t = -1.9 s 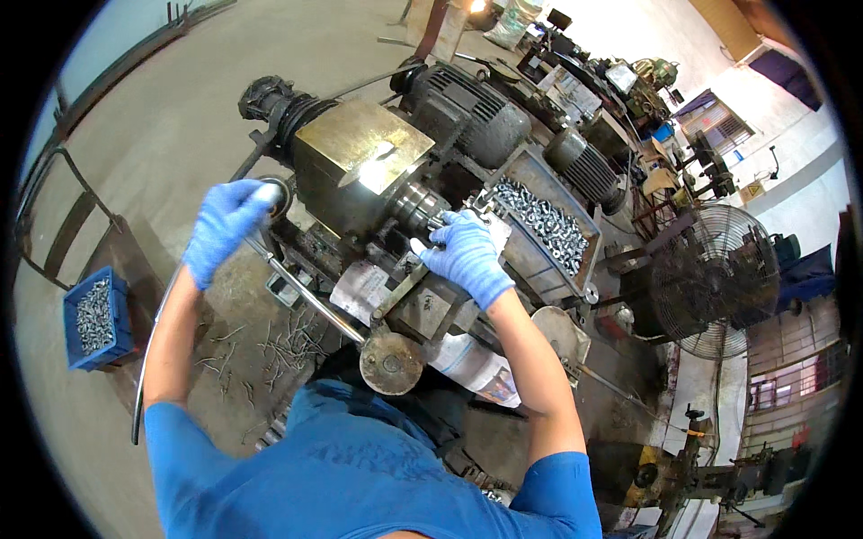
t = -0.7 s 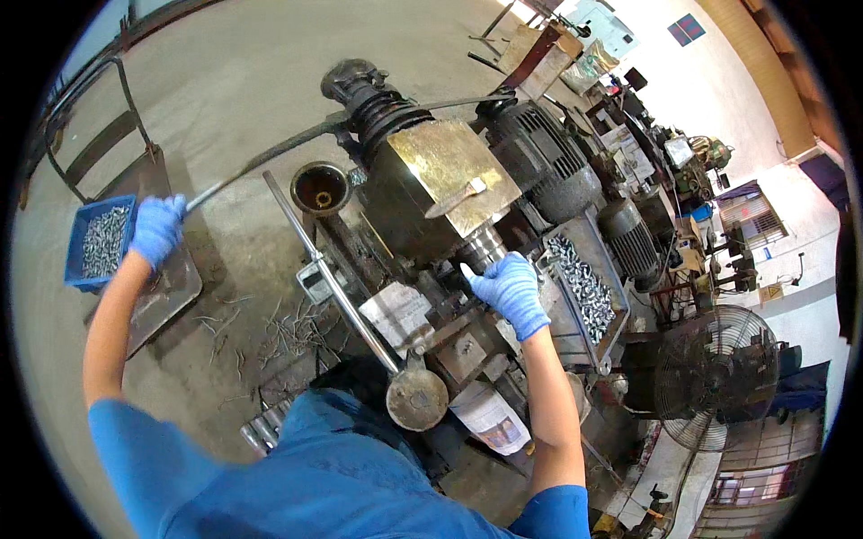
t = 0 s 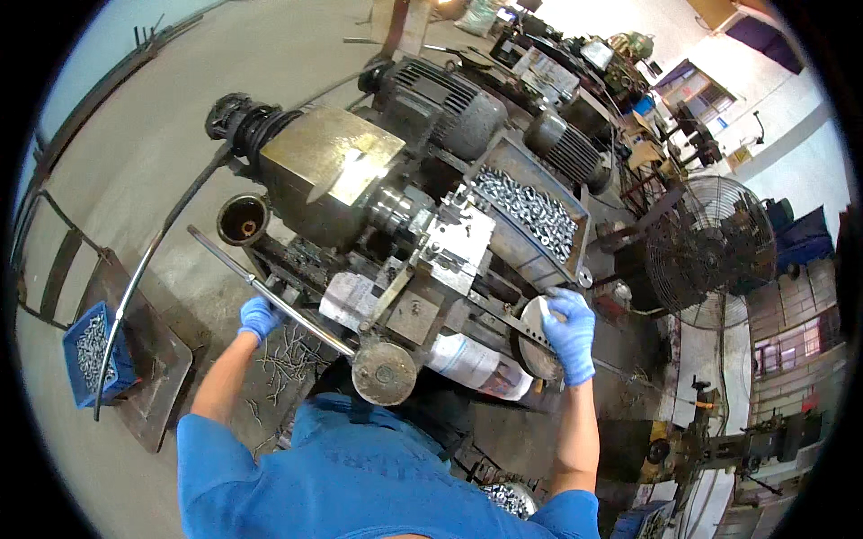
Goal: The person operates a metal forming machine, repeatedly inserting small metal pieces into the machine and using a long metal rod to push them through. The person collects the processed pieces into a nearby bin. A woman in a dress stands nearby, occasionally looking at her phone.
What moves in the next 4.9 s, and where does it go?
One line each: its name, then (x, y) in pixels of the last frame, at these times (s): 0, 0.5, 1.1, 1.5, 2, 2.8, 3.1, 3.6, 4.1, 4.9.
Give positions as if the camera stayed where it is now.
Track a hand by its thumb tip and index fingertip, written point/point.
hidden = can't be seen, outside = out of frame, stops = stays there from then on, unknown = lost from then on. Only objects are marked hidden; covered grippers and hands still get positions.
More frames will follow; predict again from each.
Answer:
long perforated steel lever: (542, 342) (577, 359) (557, 371) (557, 378) stops
left hand: (273, 305)/(266, 301) (234, 280)/(229, 278) (224, 237)/(226, 244) stops
right hand: (540, 305)/(547, 305) (591, 373)/(606, 361) (575, 478)/(578, 489) (561, 492)/(561, 504) (562, 493)/(563, 507) (558, 498)/(559, 510) (557, 498)/(558, 511) (555, 499)/(556, 512) (551, 499)/(551, 513) (548, 500)/(544, 515)

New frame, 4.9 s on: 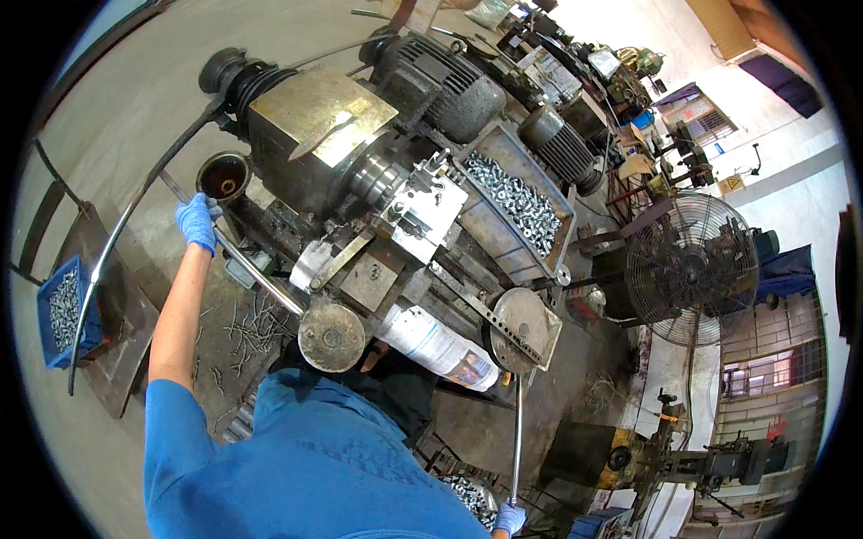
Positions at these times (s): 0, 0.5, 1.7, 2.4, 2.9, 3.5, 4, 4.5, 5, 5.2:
long curved metal lever: (136, 201) (136, 201) (136, 201) (136, 201) (136, 201) (160, 219) (149, 221) stops
long perforated steel lever: (520, 373) (518, 374) (546, 358) stops
small wooden-handled brush: (321, 136) (321, 136) (321, 136) (321, 136) (321, 136) (321, 136) (321, 136) (334, 146) (374, 216) (363, 196)
sliding metal tool carriage: (423, 212) (424, 212) (427, 221) (440, 218) stops
small silver metal piece: hidden hidden (396, 194) (396, 194) (396, 194) (394, 187) (396, 192) (542, 219) hidden hidden
left hand: (200, 192)/(203, 196) (201, 193)/(204, 195) (191, 217)/(197, 218) (245, 270)/(239, 266) (167, 253)/(166, 245) (162, 261)/(144, 256) (245, 164)/(233, 128) (321, 175)/(319, 151) (369, 220)/(368, 210) (349, 207)/(350, 194)
right hand: (508, 495)/(503, 510) (505, 497)/(501, 512) (537, 372)/(563, 368) (372, 301)/(387, 300) (402, 207)/(415, 212) (365, 199)/(394, 205) (376, 198)/(401, 209) (526, 216)/(542, 211) (523, 310)/(528, 306) (540, 336)/(544, 332)

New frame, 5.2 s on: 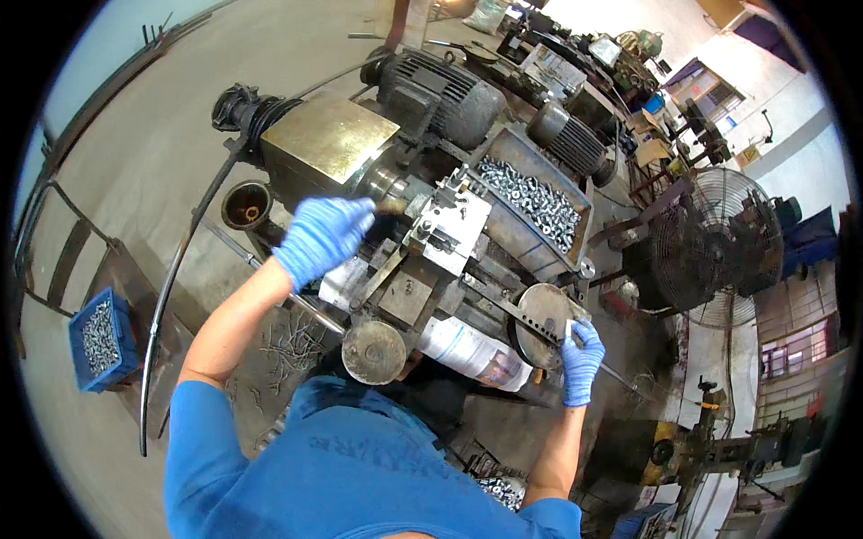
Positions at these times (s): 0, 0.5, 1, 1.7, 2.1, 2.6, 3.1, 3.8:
small wooden-handled brush: (378, 208) hidden hidden (334, 143) stops
small silver metal piece: hidden hidden hidden hidden hidden (529, 415) (440, 349) (403, 261)
left hand: (366, 219)/(366, 207) (272, 161)/(269, 142) (301, 255)/(298, 249) (311, 255)/(305, 246) (312, 256)/(307, 250) (392, 276)/(395, 264) (446, 346)/(433, 360) (303, 224)/(307, 239)
right hand: (566, 329)/(570, 325) (570, 465)/(567, 471) (493, 492)/(501, 497) (499, 481)/(503, 487) (496, 483)/(500, 486) (508, 426)/(518, 424) (417, 390)/(431, 372) (382, 275)/(401, 263)

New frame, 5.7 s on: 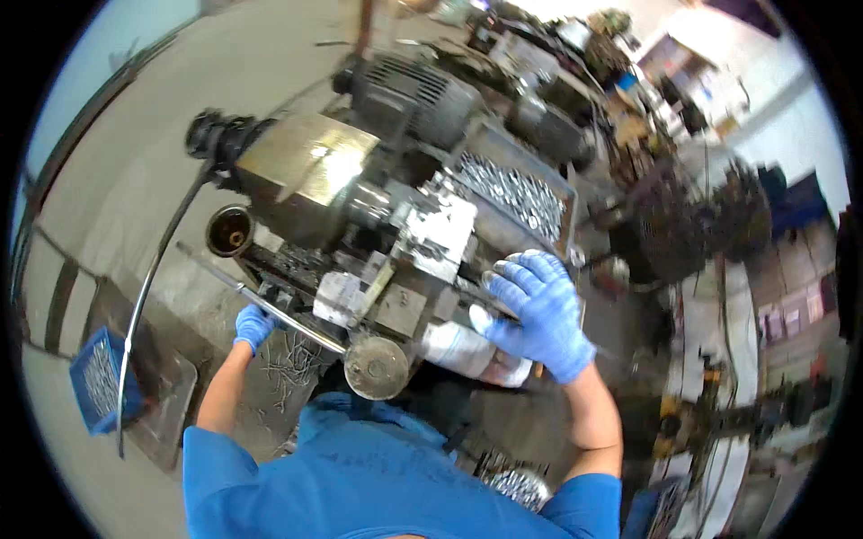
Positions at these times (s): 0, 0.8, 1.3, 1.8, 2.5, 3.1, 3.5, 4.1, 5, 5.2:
long perforated steel lever: (569, 336) (569, 336) (569, 343) (558, 362) stops
left hand: (266, 311)/(259, 302) (196, 278)/(199, 282) (211, 251)/(213, 261) (211, 250)/(216, 256) stops
right hand: (480, 310)/(491, 286) (559, 346)/(572, 316) (601, 382)/(615, 378) (576, 470)/(577, 481) (573, 473)/(577, 487) (570, 476)/(575, 490) (569, 477)/(573, 492) (567, 480)/(570, 493) stops

